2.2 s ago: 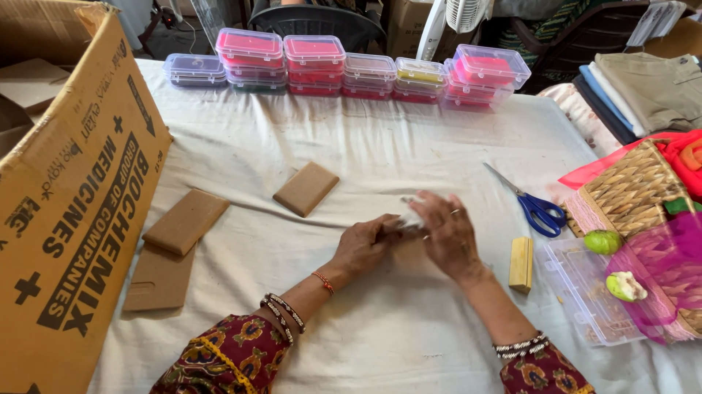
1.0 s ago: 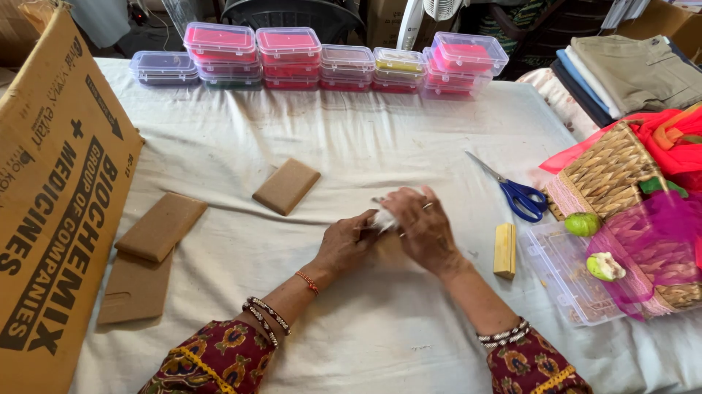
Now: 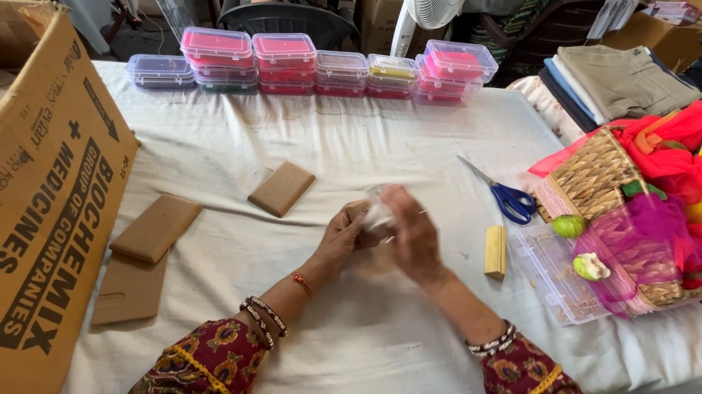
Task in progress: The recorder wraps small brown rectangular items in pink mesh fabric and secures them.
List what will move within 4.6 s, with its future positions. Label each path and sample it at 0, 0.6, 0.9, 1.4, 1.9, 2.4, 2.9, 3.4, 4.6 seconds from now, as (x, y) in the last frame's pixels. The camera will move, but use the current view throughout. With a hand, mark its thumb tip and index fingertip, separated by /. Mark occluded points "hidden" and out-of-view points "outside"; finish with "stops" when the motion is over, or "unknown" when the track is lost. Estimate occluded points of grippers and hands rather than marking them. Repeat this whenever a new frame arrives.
brown rectangular block: (365, 214) (381, 213) (375, 218) (387, 211) (384, 215) (401, 187) (370, 224) hidden (326, 177)
small white cloth: (377, 212) (416, 196) (367, 217) (370, 217) (422, 195) (422, 201) (385, 220) (366, 232) (412, 203)
left hand: (364, 214)/(370, 206) (367, 211)/(372, 205) (369, 223)/(373, 209) (368, 216)/(373, 207) (365, 217)/(372, 206) (372, 221)/(371, 204) (378, 232)/(372, 200) (377, 243)/(372, 238) (329, 185)/(321, 189)
right hand: (387, 210)/(394, 189) (422, 191)/(424, 176) (363, 229)/(364, 203) (369, 228)/(376, 202) (435, 186)/(421, 188) (420, 188)/(415, 186) (381, 229)/(379, 209) (356, 240)/(363, 215) (414, 196)/(414, 200)

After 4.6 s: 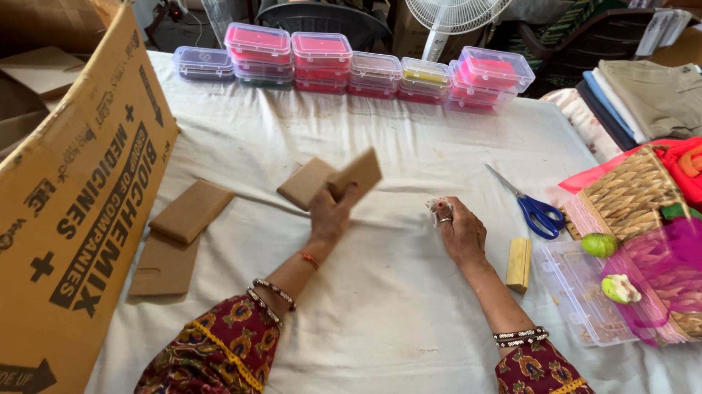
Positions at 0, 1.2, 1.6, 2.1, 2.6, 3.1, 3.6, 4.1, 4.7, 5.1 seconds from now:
brown rectangular block: (354, 177) (268, 177) stops
brown rectangular block: (305, 183) (317, 180) (327, 185) (402, 249) (403, 222) (405, 228) (401, 226) (400, 212) (408, 227) (394, 230)
small white cloth: (437, 209) (431, 214) (431, 214) (431, 214) (442, 209) (438, 218) (427, 221) (439, 219) (456, 214) (411, 226)
left hand: (356, 185)/(348, 189) (340, 201)/(325, 185) (338, 205)/(324, 183) (398, 274)/(387, 224) (397, 241)/(398, 189) (397, 245)/(404, 216) (397, 241)/(400, 223) (389, 217)/(372, 182) (404, 238)/(410, 219) (399, 242)/(402, 224)
right hand: (440, 201)/(439, 206) (431, 207)/(435, 207) (431, 208)/(436, 207) (430, 208)/(437, 206) (445, 205)/(448, 201) (440, 204)/(440, 207) (423, 214)/(426, 200) (436, 206)/(428, 200) (463, 194)/(457, 198) (404, 230)/(404, 207)

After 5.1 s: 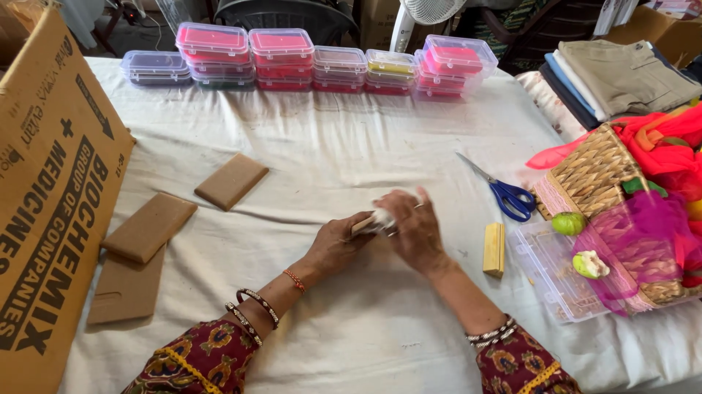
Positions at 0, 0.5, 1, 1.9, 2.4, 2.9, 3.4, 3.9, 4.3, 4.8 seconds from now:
brown rectangular block: (366, 224) (365, 226) (364, 227) (381, 216) (370, 223) (370, 221) (370, 220) (373, 212) (354, 208) (375, 198)
small white cloth: (383, 219) (362, 237) (380, 229) (408, 211) (390, 219) (368, 232) (391, 221) (415, 199) (357, 218) (401, 204)
left hand: (373, 235)/(376, 217) (362, 243)/(362, 228) (366, 237)/(378, 217) (373, 233)/(380, 213) (373, 234)/(380, 217) (363, 238)/(371, 218) (362, 213)/(372, 209) (351, 204)/(359, 201) (347, 202)/(356, 202) (341, 193)/(342, 186)
right hand: (376, 223)/(374, 200) (361, 236)/(354, 216) (385, 219)/(391, 199) (402, 204)/(410, 193) (381, 218)/(387, 204) (366, 226)/(371, 211) (399, 213)/(404, 193) (412, 197)/(412, 185) (368, 235)/(359, 201) (386, 208)/(391, 193)

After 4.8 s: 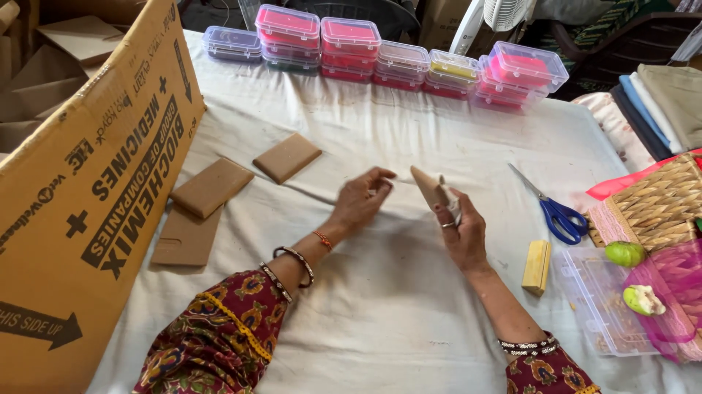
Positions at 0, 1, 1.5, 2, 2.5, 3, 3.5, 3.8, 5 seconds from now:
brown rectangular block: (286, 158) (397, 175) (405, 215) (416, 211) (422, 207) stops
brown rectangular block: (431, 192) (407, 227) (407, 227) (418, 222) (425, 214) stops
small white cloth: (451, 204) (470, 196) (475, 199) (467, 211) stops
partly eaten green guava: (643, 300) (643, 300) (643, 300) (643, 300) (643, 300) (640, 293) (638, 289) (629, 287) hidden
left hand: (390, 185)/(392, 179) (399, 196)/(391, 170) (403, 248)/(409, 204) (410, 237)/(412, 178) (395, 218)/(414, 195) (402, 216)/(415, 192) stops
right hand: (434, 206)/(440, 192) (474, 189)/(472, 192) (467, 194)/(485, 181) (422, 227)/(435, 202) (431, 224)/(433, 197) (642, 252)/(675, 247) (616, 294)/(670, 288) (603, 293)/(649, 286) unknown

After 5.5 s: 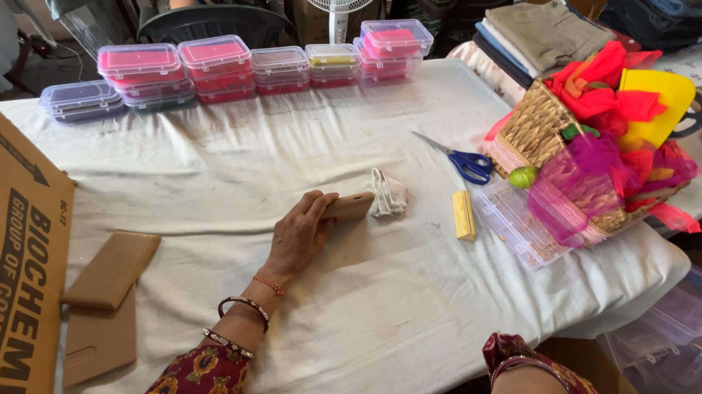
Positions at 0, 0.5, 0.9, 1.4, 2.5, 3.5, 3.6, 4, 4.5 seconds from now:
brown rectangular block: (344, 204) (343, 204) (344, 204) (344, 203) (335, 202) (337, 202) stops
brown rectangular block: (347, 211) (345, 212) (346, 211) (346, 210) (336, 209) (338, 210) (336, 212) (332, 214) (338, 215)
partly eaten green guava: hidden hidden (477, 239) (504, 248) (506, 257) stops
left hand: (330, 220)/(333, 193) (329, 220)/(333, 194) (330, 222)/(333, 195) (329, 222)/(332, 193) (330, 220)/(322, 200) (330, 217)/(320, 201) (328, 221)/(318, 204) (323, 223)/(315, 207) (331, 226)/(317, 211)

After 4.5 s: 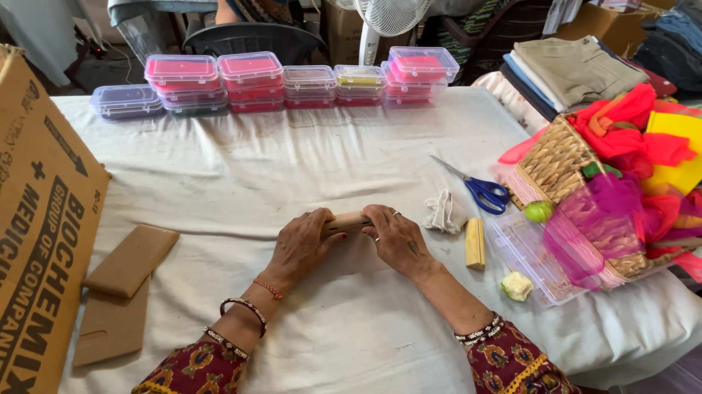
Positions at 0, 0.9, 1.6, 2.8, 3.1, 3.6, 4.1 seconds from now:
brown rectangular block: (348, 219) (353, 229) (352, 230) (339, 232) (338, 232) (403, 195) (408, 201)
brown rectangular block: (349, 227) (357, 245) (356, 246) (335, 251) (334, 251) (399, 204) (404, 211)
pink mesh fabric: (588, 222) (588, 222) (655, 225) (263, 201) (268, 202) (307, 217) (305, 211)
left hand: (341, 236)/(329, 221) (345, 232)/(338, 223) (346, 233)/(337, 227) (251, 194)/(264, 187) (254, 193)/(267, 189) (295, 202)/(297, 195) (294, 193)/(291, 194)
right hand: (365, 228)/(367, 213) (463, 180)/(466, 175) outside (337, 256)/(339, 209) (336, 259)/(339, 216) (387, 205)/(413, 181) (345, 234)/(346, 223)

